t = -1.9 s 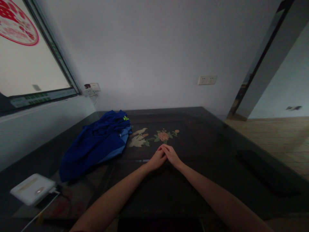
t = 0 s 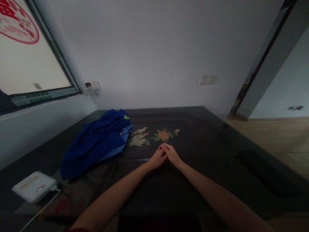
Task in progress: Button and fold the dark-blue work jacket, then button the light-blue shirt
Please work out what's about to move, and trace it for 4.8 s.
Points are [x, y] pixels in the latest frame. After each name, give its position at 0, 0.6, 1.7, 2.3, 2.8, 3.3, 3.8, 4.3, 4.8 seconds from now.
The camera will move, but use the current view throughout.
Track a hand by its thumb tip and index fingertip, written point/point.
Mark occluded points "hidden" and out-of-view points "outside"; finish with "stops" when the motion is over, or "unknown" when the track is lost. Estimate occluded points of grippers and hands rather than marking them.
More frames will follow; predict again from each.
dark-blue work jacket with reflective stripes: [97, 140] [97, 140] [97, 140] [97, 140] [97, 140] [97, 140] [100, 135] [109, 133] [142, 129]
left hand: [169, 154]/[170, 155] [169, 154]/[170, 156] [169, 154]/[171, 154] [169, 154]/[171, 155] [159, 155]/[161, 157] [91, 135]/[94, 133] [94, 131]/[83, 127] [105, 125]/[106, 124] [159, 128]/[162, 123]
right hand: [161, 145]/[159, 151] [161, 146]/[159, 151] [161, 145]/[159, 151] [162, 144]/[159, 151] [161, 146]/[157, 153] [138, 150]/[136, 150] [109, 142]/[110, 123] unknown

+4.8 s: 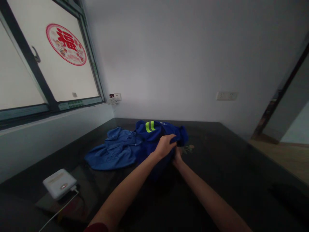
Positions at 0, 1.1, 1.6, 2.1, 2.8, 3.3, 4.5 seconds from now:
dark-blue work jacket with reflective stripes: [159, 142] [175, 179] [178, 178] [181, 183] [180, 176] [176, 174] [175, 184]
left hand: [175, 142]/[178, 138] [146, 145]/[147, 146] [176, 129]/[177, 125] [180, 150]/[178, 147] [153, 126]/[154, 124] [136, 120]/[137, 119] [162, 151]/[163, 141]
right hand: [174, 142]/[169, 140] [197, 161]/[194, 152] [228, 153]/[231, 153] unknown

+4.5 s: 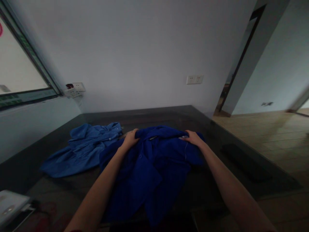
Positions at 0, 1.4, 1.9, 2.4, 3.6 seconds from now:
dark-blue work jacket with reflective stripes: [152, 166] hidden hidden [129, 100] [138, 109]

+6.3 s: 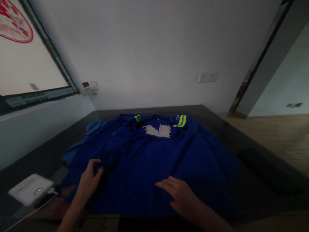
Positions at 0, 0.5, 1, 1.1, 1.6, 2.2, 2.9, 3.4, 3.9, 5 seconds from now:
left hand: [103, 166]/[100, 162] [133, 149]/[138, 143] [148, 206]/[164, 184] [150, 206]/[166, 184] [136, 200]/[139, 176] [100, 181]/[99, 179] unknown
right hand: [170, 199]/[154, 184] [169, 185]/[164, 182] [183, 173]/[178, 169] [182, 172]/[176, 169] [168, 220]/[162, 202] [147, 127]/[145, 124] [156, 115]/[155, 113] [152, 122]/[153, 119] [163, 135]/[163, 135] [164, 137]/[162, 136]

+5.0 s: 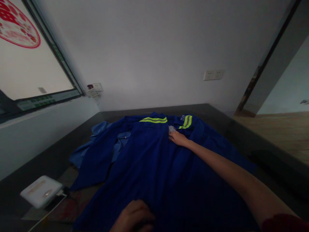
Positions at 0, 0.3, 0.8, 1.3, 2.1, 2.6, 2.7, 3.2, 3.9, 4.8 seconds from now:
dark-blue work jacket with reflective stripes: [163, 168] [164, 168] [165, 170] [163, 169] [164, 168] [164, 167] [163, 166] [163, 164] [164, 163] [171, 164]
left hand: [145, 215]/[149, 211] [119, 176]/[114, 171] [104, 182]/[102, 183] [101, 169]/[98, 170] unknown
right hand: [170, 138]/[168, 137] [169, 134]/[168, 130] [171, 135]/[168, 132] [160, 141]/[158, 135] [160, 144]/[158, 139] [160, 144]/[159, 139] [159, 144]/[158, 139] [159, 145]/[158, 140] [181, 178]/[176, 170] [203, 196]/[195, 202]

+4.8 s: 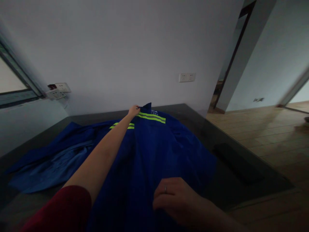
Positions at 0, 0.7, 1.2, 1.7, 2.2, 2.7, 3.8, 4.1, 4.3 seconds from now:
dark-blue work jacket with reflective stripes: [144, 168] [140, 169] [137, 171] [137, 169] [138, 169] [136, 173] [136, 178] [132, 177] [134, 176]
left hand: [140, 110]/[140, 108] [145, 141]/[145, 135] [144, 147]/[144, 140] [143, 147]/[144, 140] [137, 148]/[144, 138] [136, 146]/[138, 139] [139, 172]/[141, 156] [134, 141]/[135, 142] [134, 143]/[136, 141]
right hand: [159, 200]/[152, 209] [196, 147]/[195, 143] [195, 143]/[196, 140] [216, 99]/[213, 99] [180, 128]/[177, 124] [152, 161]/[149, 153] [159, 186]/[154, 174] [140, 145]/[140, 147] [136, 141]/[138, 139]

